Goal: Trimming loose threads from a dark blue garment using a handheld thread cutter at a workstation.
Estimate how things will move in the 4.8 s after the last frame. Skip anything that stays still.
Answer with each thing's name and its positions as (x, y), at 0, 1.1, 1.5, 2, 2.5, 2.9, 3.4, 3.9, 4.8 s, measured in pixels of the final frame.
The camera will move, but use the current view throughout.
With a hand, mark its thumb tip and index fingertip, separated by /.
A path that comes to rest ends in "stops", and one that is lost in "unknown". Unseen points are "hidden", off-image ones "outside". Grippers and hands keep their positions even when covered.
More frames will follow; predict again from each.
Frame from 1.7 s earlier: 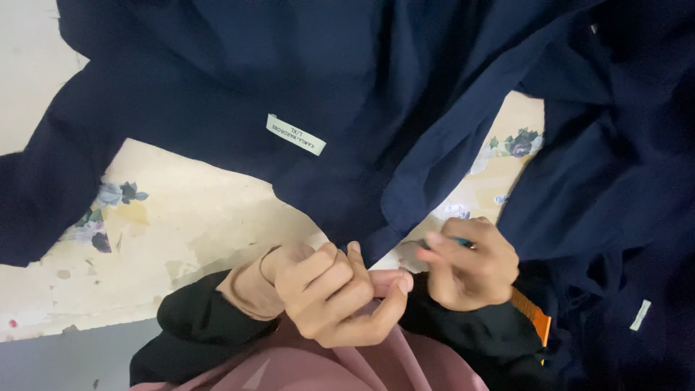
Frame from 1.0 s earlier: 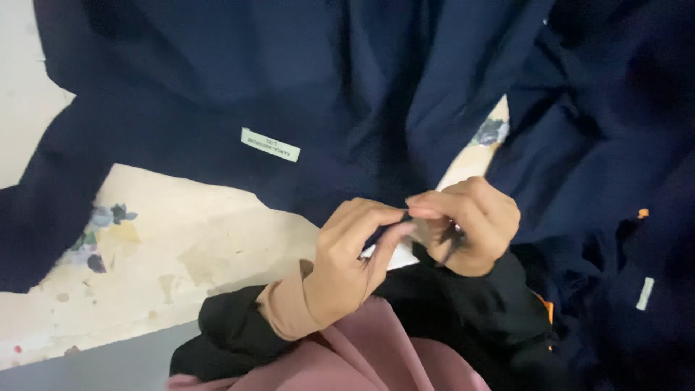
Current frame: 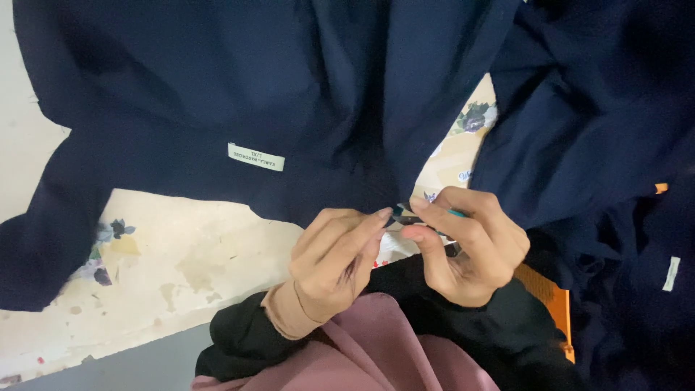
navy blue button-up shirt: (277, 98) (272, 104) (270, 115) (268, 117) (272, 120) (274, 119) (283, 122) (302, 124) (317, 133)
black and teal thread snips: (432, 218) (482, 242) (481, 247) (488, 258) (565, 305) (455, 286) (517, 261) (458, 231) (385, 202)
left hand: (382, 225)/(389, 215) (460, 340)/(443, 288) (395, 228)/(376, 184) (395, 235)/(366, 193) (389, 233)/(354, 188) (397, 233)/(372, 191) (352, 219)/(361, 200) (324, 220)/(303, 198) (328, 255)/(320, 239)
right hand: (407, 216)/(412, 199) (446, 224)/(466, 244) (461, 223)/(461, 243) (433, 231)/(444, 222) (465, 283)/(470, 292) (410, 246)/(416, 239) (476, 231)/(507, 225) (439, 203)/(410, 191) (366, 212)/(374, 193)

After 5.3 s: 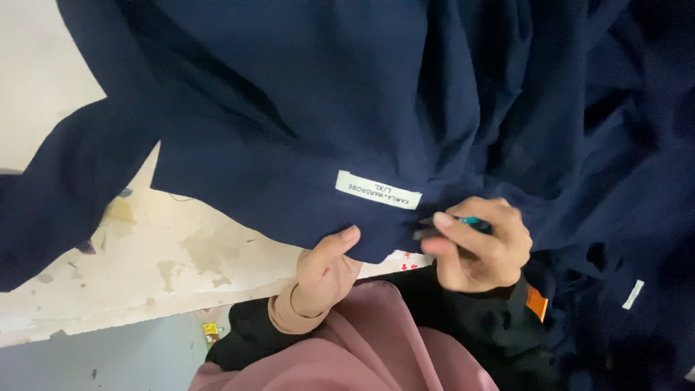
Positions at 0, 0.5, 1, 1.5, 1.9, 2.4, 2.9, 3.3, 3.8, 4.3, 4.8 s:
navy blue button-up shirt: (369, 109) (336, 108) (362, 109) (350, 120) (362, 120) (366, 120) (366, 122) (367, 131) (378, 138) (362, 154) (376, 159)
black and teal thread snips: (454, 225) (391, 232) (373, 218) (368, 269) (448, 334) (437, 344) (449, 298) (480, 278) (516, 259) (395, 250) (432, 225)
left hand: (341, 249)/(340, 228) (285, 234)/(281, 185) (345, 254)/(337, 247) (320, 243)/(333, 255) (357, 250)/(369, 231) (361, 228)/(387, 220) (362, 229)/(361, 203) (377, 276)/(359, 235) outside/(352, 362) (248, 247)/(185, 206) (240, 249)/(234, 254)
right hand: (425, 235)/(436, 218) (368, 237)/(387, 207) (346, 217)/(350, 213) (337, 263)/(331, 222) (420, 351)/(412, 322) (412, 329)/(393, 328) (399, 302)/(415, 259) (459, 256)/(460, 229) (508, 243)/(483, 230) (406, 227)/(358, 215) (445, 210)/(398, 195)

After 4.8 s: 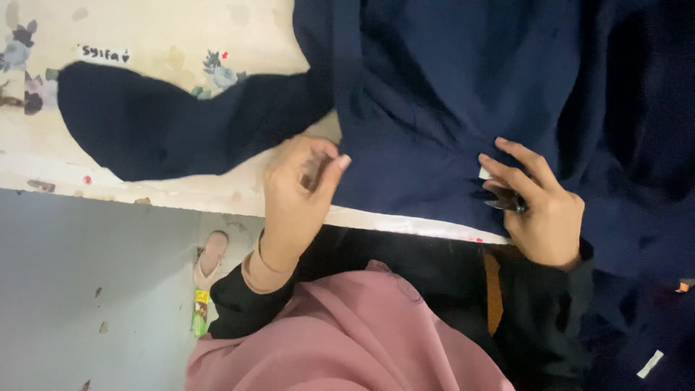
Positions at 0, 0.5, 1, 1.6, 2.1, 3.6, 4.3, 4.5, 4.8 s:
navy blue button-up shirt: (489, 109) (521, 98) (551, 89) (553, 83) (555, 88) (560, 114) (542, 115) (532, 122) (527, 122)
black and teal thread snips: (505, 199) (528, 229) (480, 235) (493, 204) (498, 212) (482, 232) (467, 268) (460, 277) (484, 327)
left hand: (343, 156)/(336, 160) (390, 202)/(374, 202) (436, 219)/(419, 207) (437, 211)/(439, 211) (449, 221)/(442, 222) (412, 215)/(389, 209) (429, 247)/(397, 207) (420, 231)/(397, 204) (431, 239)/(412, 220)
right hand: (518, 190)/(484, 160) (488, 190)/(483, 179) (436, 193)/(425, 187) (485, 214)/(489, 179) (474, 207)/(488, 204) (465, 239)/(481, 213) (428, 233)/(442, 220) (440, 228)/(436, 229) (447, 302)/(457, 298)

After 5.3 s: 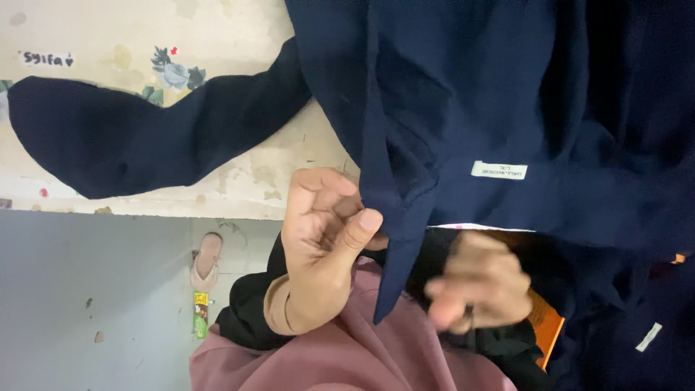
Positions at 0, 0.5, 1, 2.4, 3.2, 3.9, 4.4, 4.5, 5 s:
navy blue button-up shirt: (489, 109) (500, 105) (497, 106) (495, 118) (513, 124) (544, 122) (528, 115) (524, 116) (524, 111)
black and teal thread snips: (469, 317) (473, 280) (544, 263) (416, 315) (497, 332) (535, 280) (507, 240) (501, 244) (498, 244)
left hand: (375, 211)/(350, 196) (413, 258)/(379, 197) (402, 256)/(356, 212) (375, 233)/(329, 208) (404, 277)/(423, 218) (441, 249)/(443, 246) (439, 239)/(427, 234) stops
right hand: (435, 311)/(434, 289) (423, 236)/(421, 235) (535, 272)/(501, 258) (398, 284)/(402, 280) (463, 280)/(439, 276) (469, 278)/(465, 231) (508, 254)/(494, 216) (499, 260)/(489, 222) (495, 252)/(506, 238)

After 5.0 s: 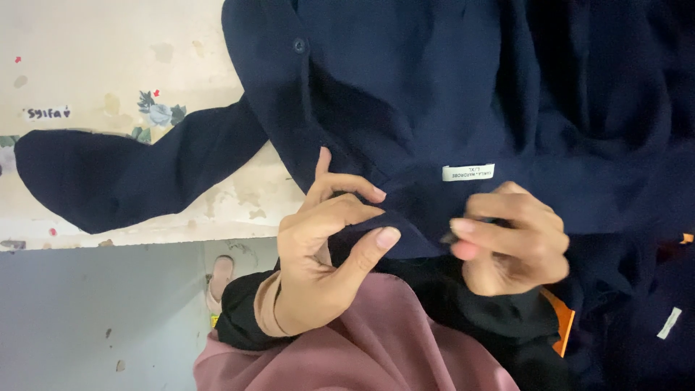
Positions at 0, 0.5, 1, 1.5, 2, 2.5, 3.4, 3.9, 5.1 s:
navy blue button-up shirt: (456, 109) (467, 88) (472, 53) (479, 37) (474, 42) (477, 41) (484, 47) (485, 51) (479, 58)
black and teal thread snips: (458, 236) (602, 202) (563, 207) (528, 187) (569, 265) (487, 182) (492, 204) (576, 187) (578, 189)
left hand: (392, 232)/(387, 227) (394, 183)/(367, 176) (418, 185)/(413, 181) (447, 171)/(441, 171) (433, 163)/(421, 167) (438, 168)/(418, 178) (433, 168)/(417, 189) (431, 180)/(432, 187) (397, 182)/(403, 185)
right hand: (455, 244)/(466, 229) (567, 169)/(546, 190) (535, 181)/(533, 168) (507, 146)/(471, 151) (565, 272)/(484, 268) (469, 192)/(488, 176) (454, 160)/(450, 155) (585, 206)/(522, 189) (555, 154)/(545, 153)

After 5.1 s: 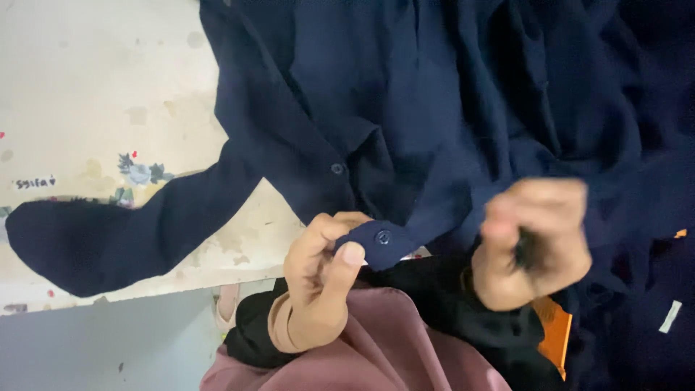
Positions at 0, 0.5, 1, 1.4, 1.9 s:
navy blue button-up shirt: (424, 125) (405, 125) (388, 127) (366, 147) (355, 152)
black and teal thread snips: (525, 250) (450, 240) (596, 194) (541, 190) (534, 191)
left hand: (356, 249)/(366, 245) (239, 211)/(244, 199) (244, 187)/(248, 193) (288, 213)/(279, 210) (414, 185)/(414, 196)
right hand: (498, 219)/(496, 209) (428, 228)/(446, 186) (553, 187)/(562, 193) (499, 186)/(522, 185) (489, 190)/(514, 183)

